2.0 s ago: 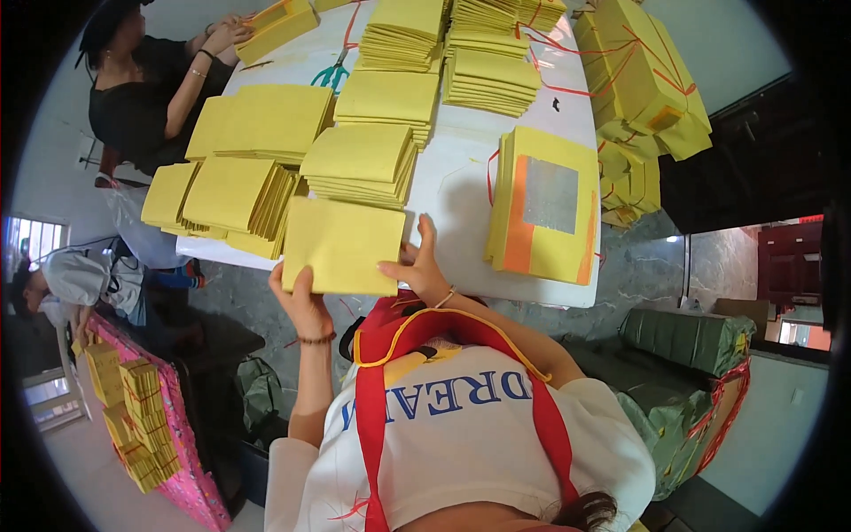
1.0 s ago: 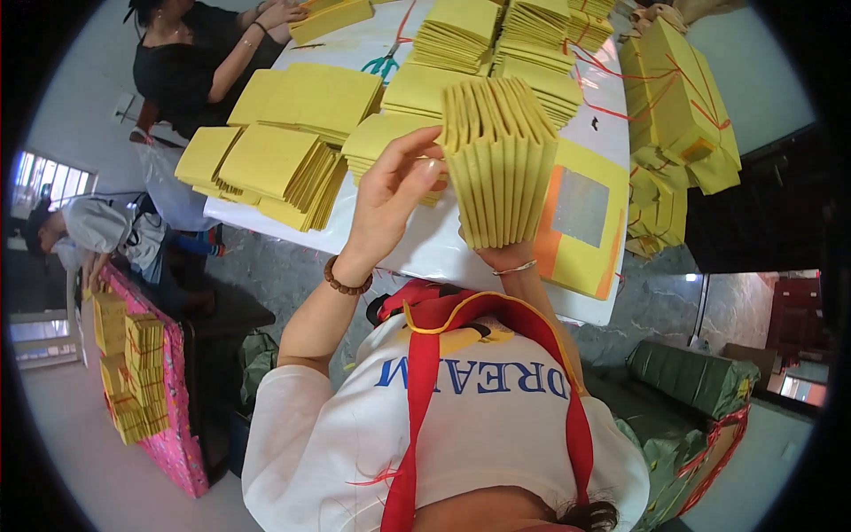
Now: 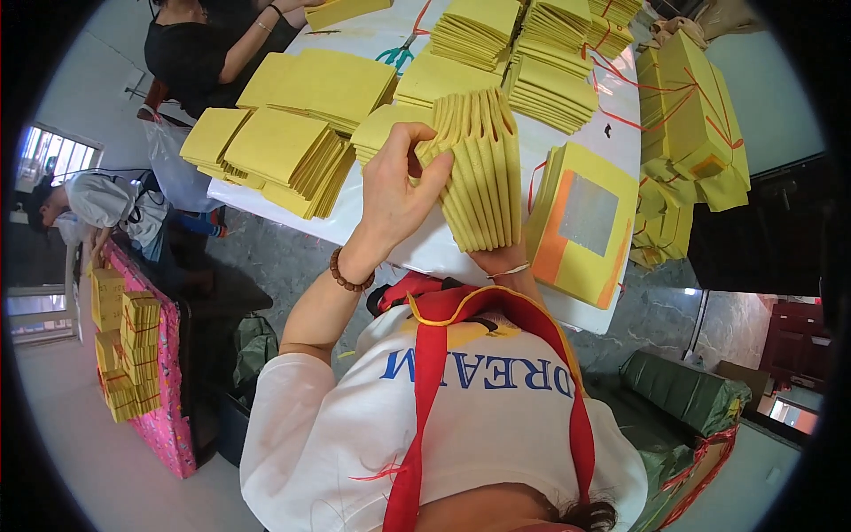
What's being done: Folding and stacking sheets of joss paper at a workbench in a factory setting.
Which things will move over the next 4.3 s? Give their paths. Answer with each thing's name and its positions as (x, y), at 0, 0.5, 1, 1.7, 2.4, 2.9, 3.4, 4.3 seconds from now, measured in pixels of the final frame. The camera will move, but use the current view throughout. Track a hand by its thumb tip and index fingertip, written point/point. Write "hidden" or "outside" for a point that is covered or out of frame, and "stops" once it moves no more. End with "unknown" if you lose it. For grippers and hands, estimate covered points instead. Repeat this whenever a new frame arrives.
stack of folded yellow joss paper: (475, 169) (464, 170) (418, 228) (387, 213) (386, 205) stops
left hand: (448, 157)/(428, 138) (448, 161)/(413, 141) (361, 256)/(360, 227) (339, 213)/(338, 209) (528, 258)/(543, 236) (550, 278)/(555, 268) (555, 261)/(548, 261) (557, 264)/(560, 253)
right hand: (507, 189)/(475, 170) (505, 194)/(469, 178) (457, 233)/(463, 212) (410, 217)/(434, 200) (601, 264)/(590, 249) (621, 276)/(599, 275) (619, 273)/(598, 268) (596, 275)/(602, 259)

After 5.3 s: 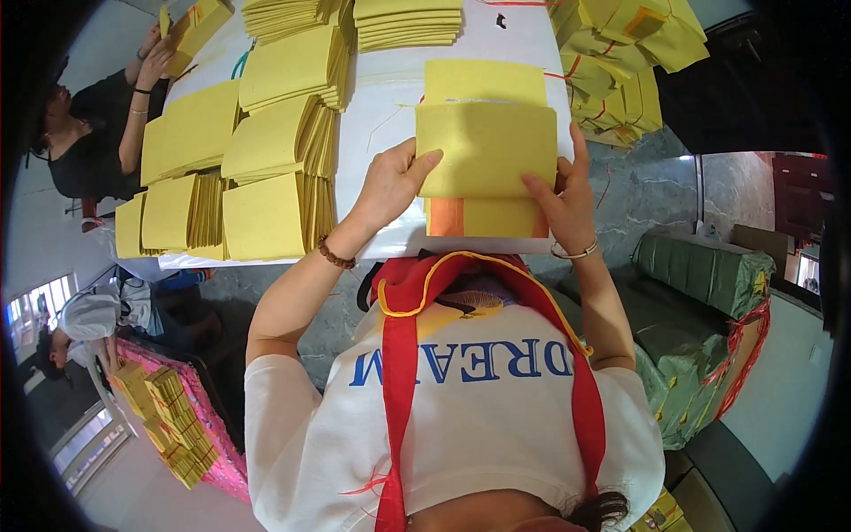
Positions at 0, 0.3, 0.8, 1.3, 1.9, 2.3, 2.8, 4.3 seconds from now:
thin bunch of joss paper sheets: (485, 146) (484, 146) (483, 146) (484, 146) (483, 148) (485, 146) (485, 129) hidden
left hand: (438, 154)/(436, 156) (438, 147)/(429, 161) (440, 146)/(429, 145) (429, 153)/(414, 125) (497, 182)/(498, 130) (498, 200)/(506, 141) (485, 168)/(495, 136) (260, 244)/(258, 238)
right hand: (529, 176)/(544, 138) (526, 167)/(532, 141) (527, 163)/(534, 135) (526, 161)/(533, 137) (524, 174)/(536, 146) (518, 209)/(520, 175) (547, 189)/(551, 160) (318, 239)/(338, 182)

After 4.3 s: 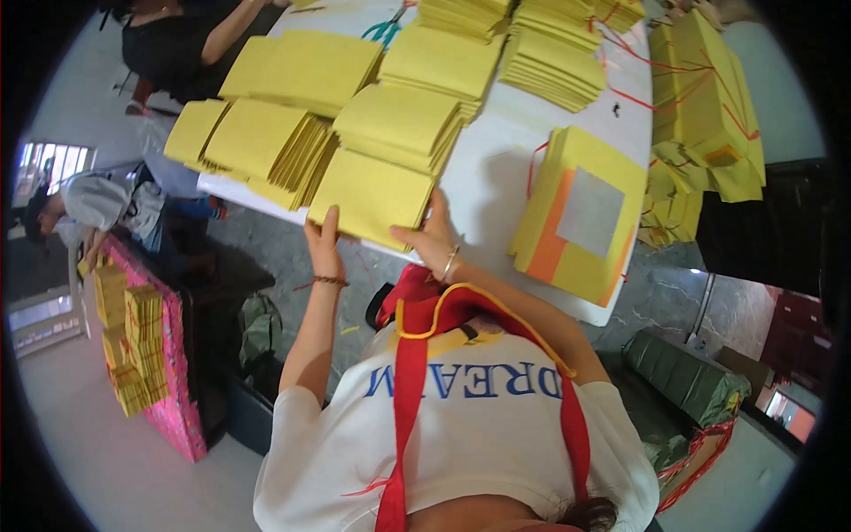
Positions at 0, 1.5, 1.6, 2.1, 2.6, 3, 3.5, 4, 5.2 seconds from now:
stack of folded yellow joss paper: (374, 198) (499, 170) (530, 149) (589, 41) (562, 40) (559, 23) (567, 24) (561, 81) (561, 81)
left hand: (333, 210)/(327, 203) (447, 127)/(426, 78) (492, 97)/(462, 53) (584, 27)/(546, 9) (538, 25)/(542, 30) (534, 13)/(538, 19) (558, 31)/(532, 4) (575, 238)/(604, 215) (549, 188)/(549, 163)
right hand: (394, 230)/(431, 186) (595, 188)/(572, 129) (594, 164)/(588, 117) (616, 54)/(593, 51) (610, 70)/(597, 70) (570, 72)/(592, 49) (568, 77)/(578, 48) (679, 75)/(682, 67) (585, 353)/(584, 350)

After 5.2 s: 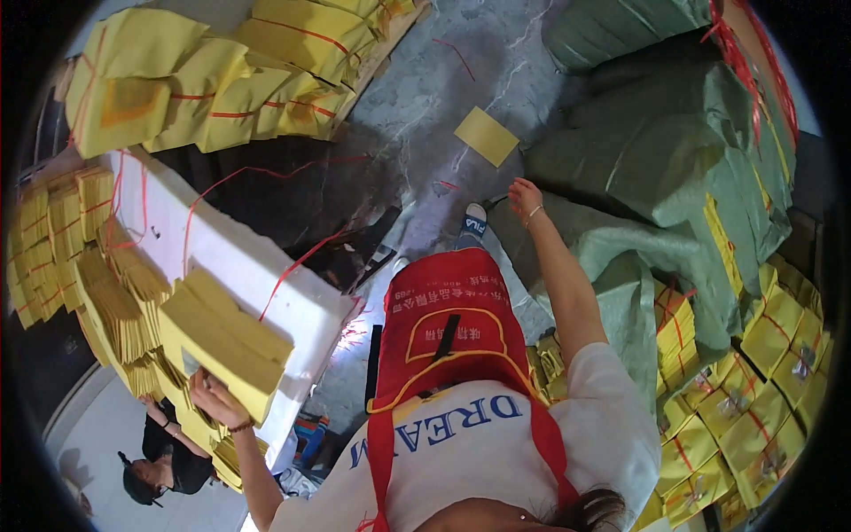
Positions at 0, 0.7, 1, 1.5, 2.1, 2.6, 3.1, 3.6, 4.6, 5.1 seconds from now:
joss paper sheet with silver foil: (487, 137) (487, 137) (484, 130) (485, 134) (442, 119) (362, 136) (182, 257) (226, 415) (203, 381) (207, 390)
left hand: (211, 382)/(199, 369) (222, 359)/(195, 355) (250, 322)/(225, 320) (264, 306)/(243, 310) (212, 337)/(205, 337) (229, 371)/(216, 371) (234, 386)/(222, 368) (242, 413)/(225, 382) (229, 396)/(238, 396) (238, 400)/(235, 395)
right hand: (511, 181)/(511, 175) (488, 174)/(489, 172) (492, 165)/(499, 152) (493, 161)/(493, 147) (449, 137)/(442, 133) (390, 148)/(390, 136) (193, 297)/(188, 269) (219, 387)/(220, 370) (194, 329)/(156, 279) (210, 321)/(174, 311)

